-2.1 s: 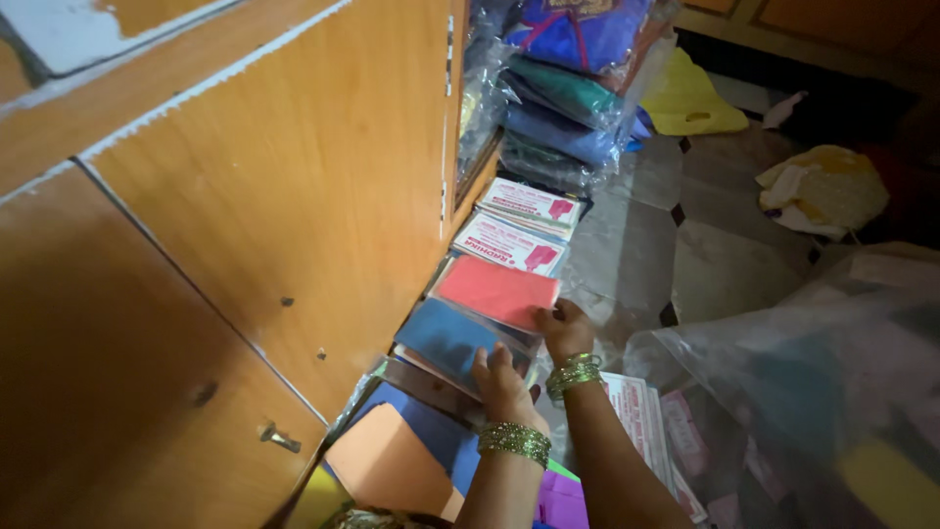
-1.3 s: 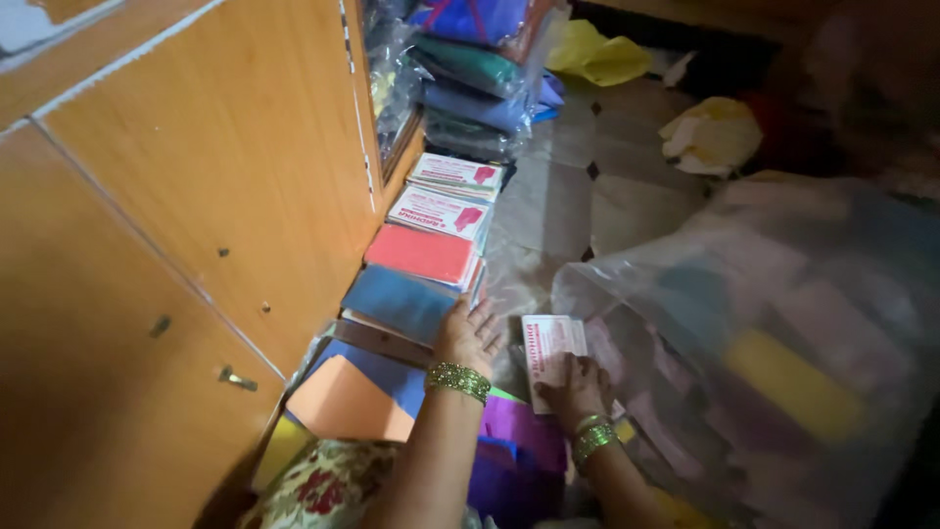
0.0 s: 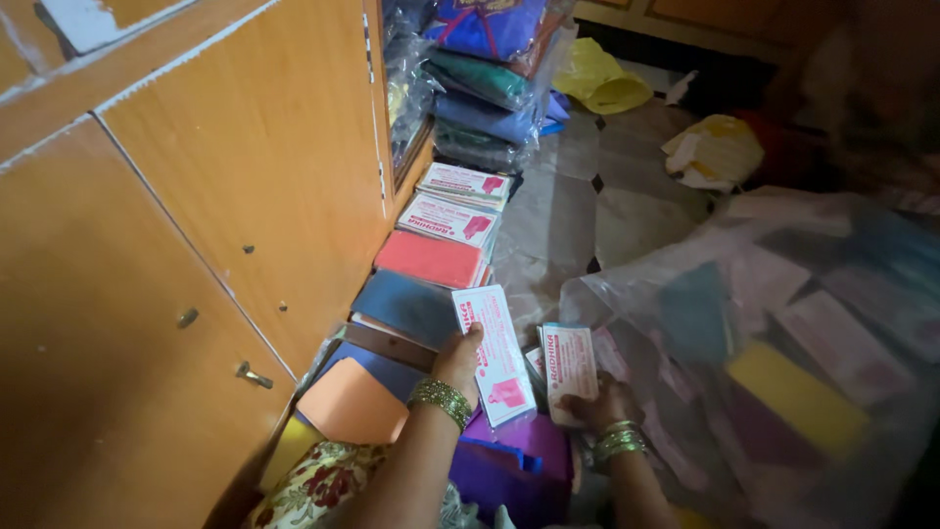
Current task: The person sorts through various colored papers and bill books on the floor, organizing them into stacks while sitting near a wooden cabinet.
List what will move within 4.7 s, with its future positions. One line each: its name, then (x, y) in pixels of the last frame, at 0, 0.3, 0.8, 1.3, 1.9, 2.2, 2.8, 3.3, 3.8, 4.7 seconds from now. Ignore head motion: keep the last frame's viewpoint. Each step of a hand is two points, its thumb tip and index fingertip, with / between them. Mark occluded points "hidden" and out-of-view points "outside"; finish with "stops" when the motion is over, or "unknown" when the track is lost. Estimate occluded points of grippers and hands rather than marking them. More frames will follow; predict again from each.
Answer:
pink-printed packet with blue edge: (570, 370) (594, 352) (501, 358) (496, 357) (478, 362) hidden hidden hidden hidden hidden
white packet with pink print: hidden (573, 375) (573, 375) (574, 375) (518, 344) (506, 350) (507, 358) (505, 350) hidden hidden
white packet with pink print: hidden hidden hidden hidden (597, 388) (597, 388) (575, 380) (595, 350) (533, 344) (512, 261)
left hand: (479, 323)/(495, 322) (479, 322)/(493, 320) (494, 324)/(507, 318) (488, 330)/(493, 318) (484, 323)/(498, 317) (493, 321)/(503, 318) (495, 331)/(503, 323) (494, 329)/(501, 322) (541, 337)/(544, 320) (472, 295)/(460, 299)
right hand: (562, 402)/(592, 379) (611, 372)/(608, 372) (532, 364)/(542, 349) (569, 404)/(592, 386) (536, 364)/(540, 342) (540, 365)/(536, 355) (578, 411)/(605, 374) (604, 361)/(602, 368) (539, 360)/(556, 315) (542, 296)/(543, 285)

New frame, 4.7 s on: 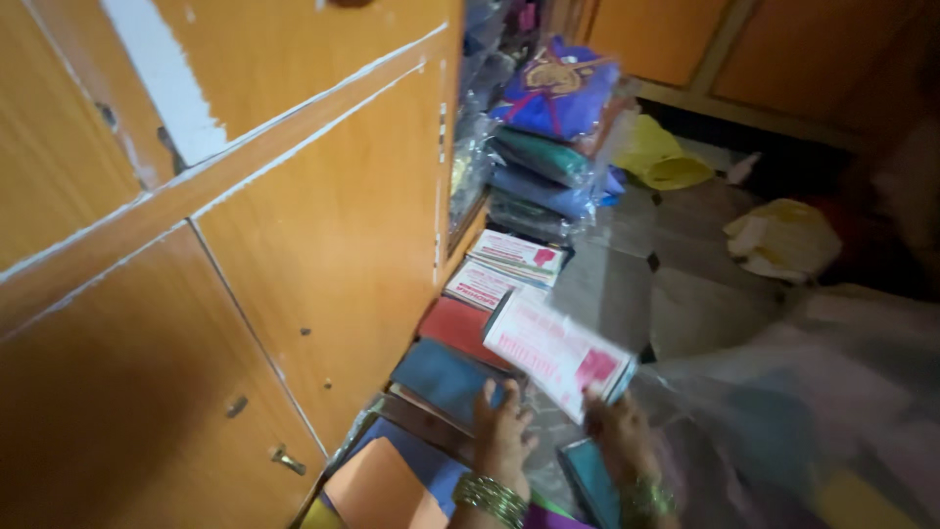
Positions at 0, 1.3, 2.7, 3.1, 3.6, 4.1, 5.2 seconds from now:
white packet with pink print: (558, 353) (517, 257) stops
teal packet in clear wrap: (590, 478) (605, 482) (575, 465) (546, 446) hidden hidden hidden
teal packet in clear wrap: hidden hidden (741, 520) outside (501, 409) (487, 386) (497, 418)
yellow packet: hidden outside outside outside outside outside (693, 517)
left hand: (512, 386)/(497, 384) (559, 450)/(560, 445) (558, 424)/(561, 401) (575, 444)/(566, 422) (425, 386)/(440, 382) (447, 382)/(450, 381) (611, 471)/(605, 463)
right hand: (588, 393)/(588, 378) outside/(654, 511) (697, 473)/(692, 463) (606, 468)/(613, 458) (522, 415)/(524, 401) (521, 389)/(526, 376) (703, 472)/(672, 466)

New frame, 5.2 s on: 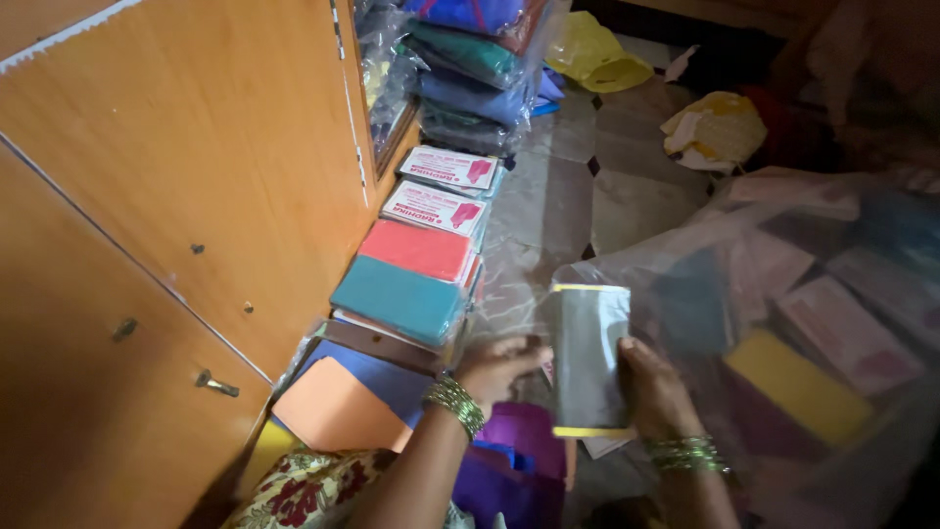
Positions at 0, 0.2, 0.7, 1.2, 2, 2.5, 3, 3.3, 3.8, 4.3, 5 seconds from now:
yellow packet: (592, 360) (559, 353) (461, 305) (387, 285) (385, 293) stops
white packet with pink print: (605, 441) (605, 441) (605, 441) (605, 441) (501, 276) (421, 285) (439, 200) (427, 204) stops
large clear plastic bag of packets: (778, 338) (778, 338) (778, 338) (778, 338) (778, 338) (778, 338) (778, 338) (778, 338) (778, 338) (778, 292) (743, 283)
left hand: (543, 351)/(540, 347) (546, 352)/(539, 339) (427, 293)/(442, 286) (403, 279)/(361, 279) (443, 296)/(426, 300) (424, 294)/(425, 279) (422, 291)/(422, 294) (429, 290)/(434, 293) (431, 296)/(438, 294) (447, 302)/(452, 302) (455, 298)/(463, 303)
right hand: (625, 341)/(600, 341) (585, 337)/(569, 336) (508, 342)/(514, 319) (450, 319)/(475, 288) (529, 287)/(538, 297) (501, 309)/(494, 302) (472, 227)/(476, 235) (496, 224)/(505, 216) (692, 362)/(708, 348) (717, 312)/(730, 300) (710, 297)/(721, 287)

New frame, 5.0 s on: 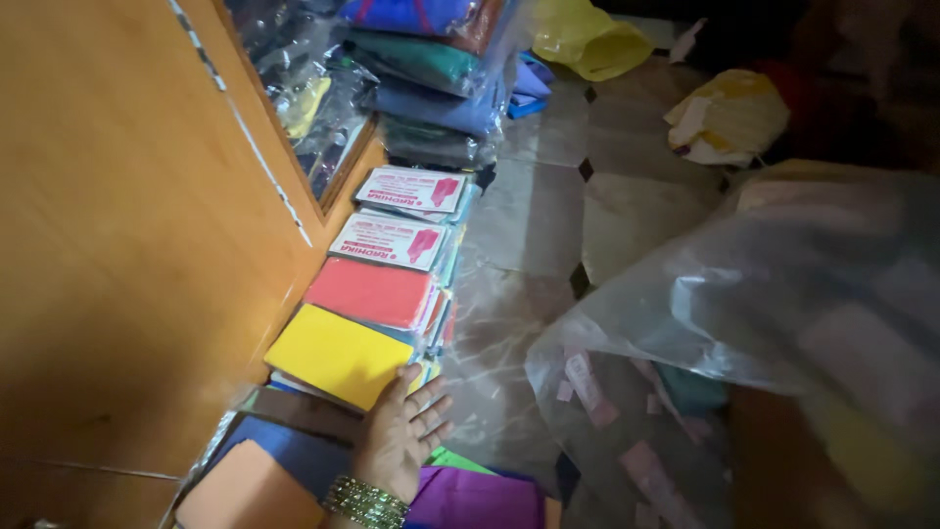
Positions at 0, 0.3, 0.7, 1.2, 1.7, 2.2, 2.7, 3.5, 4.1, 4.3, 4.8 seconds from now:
peach packet with pink-printed label: hidden hidden (494, 458) (519, 442) (483, 418) (401, 373) (392, 375) (418, 382) (478, 417) (493, 439) (470, 421)
white Radhika packet with lilac edge: hidden hidden hidden hidden hidden hidden (554, 457) (555, 436) (582, 409) (549, 395) (537, 398)
stack of orange and green packets: (687, 389) (633, 447) outside outside stops
large clear plastic bag of packets: (771, 331) (791, 384) (786, 449) stops
left hand: (404, 372)/(422, 369) (401, 373)/(419, 364) (385, 377)/(412, 370) (409, 380)/(428, 371) (486, 427)/(489, 398) (406, 378)/(408, 353) (399, 377)/(407, 351) (417, 384)/(425, 366) (483, 421)/(496, 397) (498, 437)/(508, 404) (471, 417)/(475, 376)
right hand: (732, 336)/(745, 322) (684, 385)/(693, 355) outside/(501, 487) (550, 489)/(558, 457) (566, 443)/(553, 447) (548, 501)/(555, 467) (626, 436)/(616, 427) (567, 457)/(587, 433) (559, 423)/(561, 406) (590, 419)/(582, 399) (624, 423)/(617, 441)

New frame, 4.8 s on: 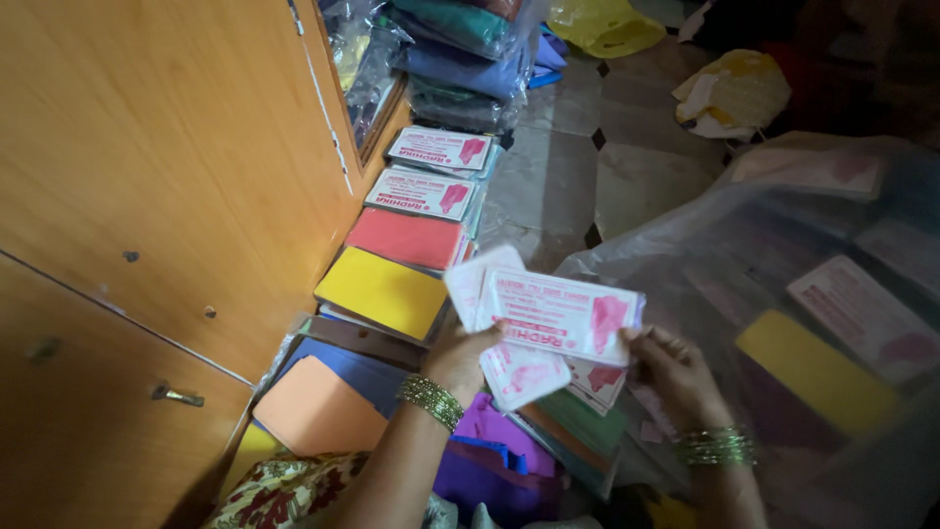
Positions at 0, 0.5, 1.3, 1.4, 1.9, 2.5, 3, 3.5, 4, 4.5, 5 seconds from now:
white Radhika packet with lilac edge: (561, 316) (486, 319) (467, 322) (475, 328) hidden hidden hidden hidden hidden hidden hidden
white packet with pink print: (595, 381) (595, 381) (591, 303) (567, 302) (492, 315) (509, 321) (459, 123) (447, 129) stops
white Rajesh packet with pink print: hidden hidden (568, 364) (568, 364) (568, 364) (568, 364) (568, 364) (568, 364) (568, 364) (584, 368) (583, 348)
left hand: (508, 326)/(508, 298) (494, 317)/(484, 293) (478, 322)/(469, 296) (481, 315)/(474, 297) (501, 322)/(491, 285) (466, 308)/(464, 301) (440, 293)/(449, 292) (465, 307)/(473, 306) (465, 306)/(476, 306) (452, 290)/(465, 288) (481, 328)/(476, 324)
right hand: (634, 338)/(626, 354) (533, 379)/(542, 402) (622, 337)/(621, 342) (604, 330)/(600, 335) (529, 365)/(529, 343) (552, 361)/(552, 350) (495, 144)/(499, 149) (491, 152)/(488, 149) (482, 169)/(484, 146) (579, 364)/(567, 351) (592, 367)/(596, 365)

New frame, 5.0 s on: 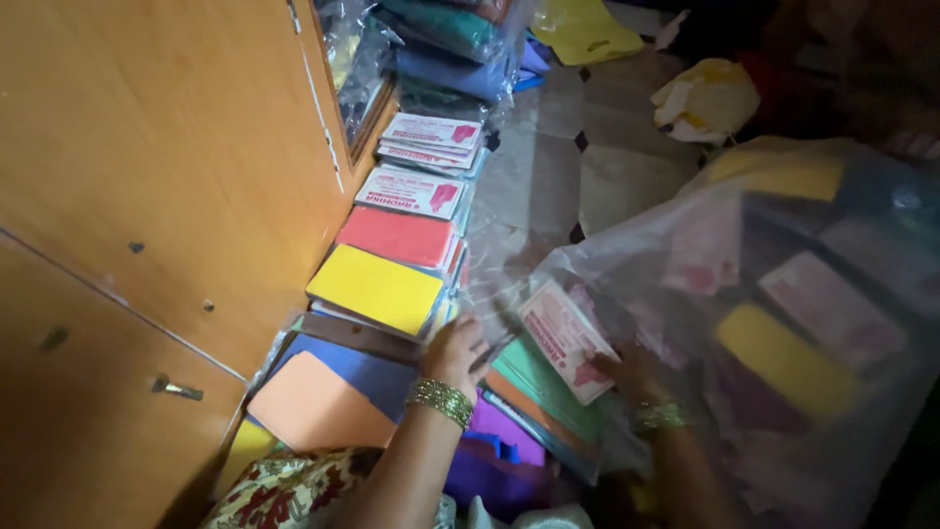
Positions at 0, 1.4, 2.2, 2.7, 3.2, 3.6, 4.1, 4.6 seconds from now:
white Rajesh packet with pink print: (570, 341) (536, 339) (450, 311) (498, 341) hidden hidden hidden hidden
green packet with pink-printed label: (543, 386) (543, 386) (530, 360) (550, 331) (531, 316) (493, 294) (415, 171) (411, 175)
left hand: (477, 318)/(470, 314) (478, 291)/(511, 290) (449, 297)/(439, 266) (494, 301)/(500, 289) (526, 342)/(530, 327) (478, 292)/(477, 285) (403, 281)/(416, 282) (409, 283)/(425, 281)
right hand: (583, 354)/(586, 353) (564, 318)/(558, 316) (553, 388)/(560, 388) (566, 327)/(564, 331) (546, 344)/(547, 330) (536, 333)/(528, 319) (457, 197)/(457, 199) (445, 201)/(466, 184)

